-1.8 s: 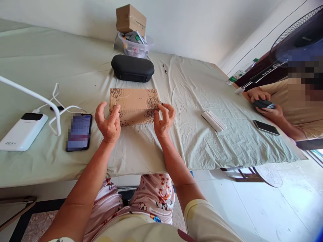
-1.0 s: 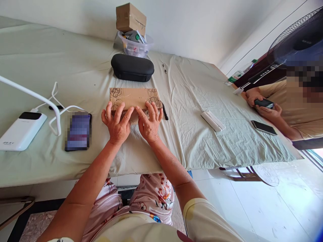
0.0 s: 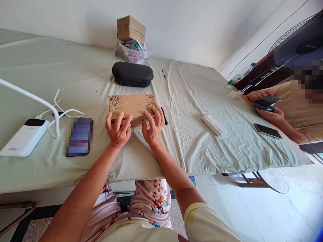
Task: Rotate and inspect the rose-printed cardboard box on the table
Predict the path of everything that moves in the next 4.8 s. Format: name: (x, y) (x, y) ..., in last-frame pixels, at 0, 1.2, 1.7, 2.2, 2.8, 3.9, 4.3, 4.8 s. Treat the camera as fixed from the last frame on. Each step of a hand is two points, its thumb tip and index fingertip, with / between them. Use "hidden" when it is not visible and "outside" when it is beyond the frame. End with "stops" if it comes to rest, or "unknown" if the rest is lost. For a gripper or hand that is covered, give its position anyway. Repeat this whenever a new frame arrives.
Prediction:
left hand: (128, 124)/(129, 118) (129, 123)/(127, 118) (124, 122)/(124, 114) (118, 121)/(111, 116) (118, 118)/(108, 112) (128, 124)/(131, 116) (121, 121)/(118, 112) (121, 124)/(113, 114)
right hand: (146, 121)/(143, 112) (147, 120)/(143, 112) (154, 115)/(155, 109) (147, 123)/(148, 122) (150, 118)/(152, 118) (141, 123)/(137, 116) (153, 116)/(157, 109) (147, 120)/(151, 116)

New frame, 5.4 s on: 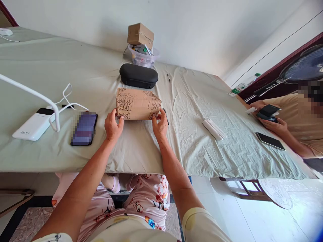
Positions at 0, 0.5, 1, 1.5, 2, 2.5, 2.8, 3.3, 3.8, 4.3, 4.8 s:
left hand: (121, 116)/(116, 109) (122, 118)/(113, 105) (125, 118)/(129, 112) (129, 119)/(131, 112) (126, 118)/(127, 109) (125, 117)/(128, 109) (125, 117)/(127, 109) (126, 118)/(125, 109) (124, 116)/(119, 106) (120, 116)/(114, 108) (121, 119)/(116, 117)
right hand: (154, 117)/(159, 108) (158, 115)/(159, 110) (158, 115)/(156, 111) (142, 121)/(136, 113) (156, 117)/(149, 110) (155, 117)/(149, 111) (154, 117)/(153, 109) (156, 118)/(155, 110) (154, 118)/(155, 108) (154, 115)/(154, 115) (149, 121)/(153, 120)

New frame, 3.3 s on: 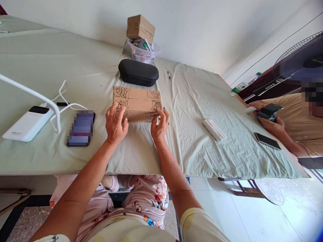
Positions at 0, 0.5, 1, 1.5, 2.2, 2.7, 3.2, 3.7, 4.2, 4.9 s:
left hand: (126, 118)/(124, 108) (123, 115)/(118, 105) (119, 115)/(113, 107) (120, 119)/(115, 116) (124, 122)/(117, 122) (123, 120)/(119, 121) (123, 117)/(119, 118) (126, 119)/(114, 106) (126, 114)/(127, 108) (126, 115)/(125, 105)
right hand: (157, 117)/(156, 109) (154, 117)/(156, 108) (154, 115)/(155, 115) (149, 121)/(153, 119) (150, 121)/(154, 119) (150, 121)/(155, 120) (154, 122)/(156, 119) (161, 119)/(161, 113) (159, 120)/(159, 119) (162, 121)/(161, 118)

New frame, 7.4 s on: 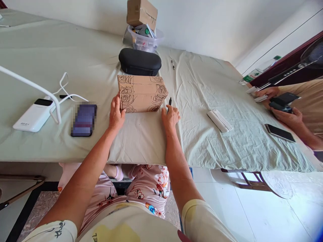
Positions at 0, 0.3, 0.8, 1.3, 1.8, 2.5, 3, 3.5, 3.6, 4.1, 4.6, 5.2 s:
rose-printed cardboard box: (142, 93) (141, 93) (141, 93) (141, 93) (141, 93) (141, 93) (141, 93) (141, 93) (141, 93) (139, 92) (132, 86) (136, 87)
smartphone with lit screen: (84, 120) (84, 120) (84, 120) (85, 120) (106, 117) (124, 112) (84, 119) (79, 122) stops
left hand: (125, 110)/(118, 94) (115, 110)/(110, 95) (78, 129)/(65, 126) (93, 131)/(73, 126) (115, 132)/(98, 126) (132, 126)/(114, 119) (93, 132)/(74, 125) (100, 131)/(86, 119) (111, 128)/(104, 116) (118, 114)/(119, 108) (113, 106)/(109, 94) (127, 109)/(118, 95)
right hand: (164, 109)/(166, 106) (164, 111)/(168, 105) (159, 114)/(163, 101) (161, 111)/(165, 98) (138, 118)/(138, 109) (131, 136)/(122, 129) (158, 105)/(155, 113) (159, 105)/(168, 95) (159, 106)/(168, 95) (156, 107)/(165, 94) (153, 107)/(161, 97) (142, 115)/(145, 116)

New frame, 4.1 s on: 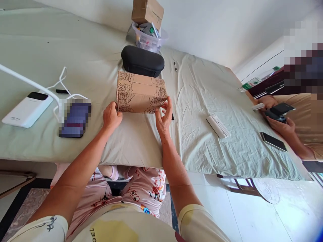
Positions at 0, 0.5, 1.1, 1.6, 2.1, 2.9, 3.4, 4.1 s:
rose-printed cardboard box: (141, 93) (134, 85) (139, 87) (141, 85) (142, 86) (135, 99) stops
left hand: (118, 114)/(119, 108) (113, 105)/(110, 93) (127, 109)/(118, 94) (124, 107)/(116, 95) (123, 108)/(114, 91) (115, 103)/(107, 85) (117, 105)/(114, 90) (129, 110)/(113, 91)
right hand: (157, 109)/(167, 96) (154, 109)/(163, 99) (142, 116)/(145, 118) (143, 113)/(144, 116) (140, 113)/(142, 117) (159, 106)/(155, 111) (164, 106)/(159, 106) (149, 109)/(156, 105)

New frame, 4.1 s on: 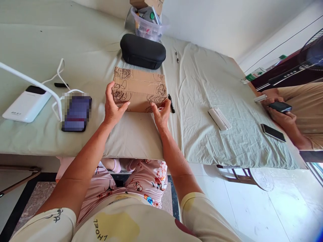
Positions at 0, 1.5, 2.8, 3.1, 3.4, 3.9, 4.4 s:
rose-printed cardboard box: (139, 90) (132, 85) (143, 86) (143, 85) (141, 85) (140, 85) (137, 86)
left hand: (131, 103)/(114, 83) (120, 97)/(102, 80) (119, 94)/(115, 97) (119, 92)/(114, 95) (115, 91)/(112, 94) (116, 92)/(113, 96) (114, 91)/(110, 89)
right hand: (151, 102)/(158, 98) (147, 108)/(151, 107) (159, 100)/(159, 102) (159, 99)/(160, 103) (157, 99)/(158, 103) (155, 101)/(157, 105) (153, 107)/(156, 108)

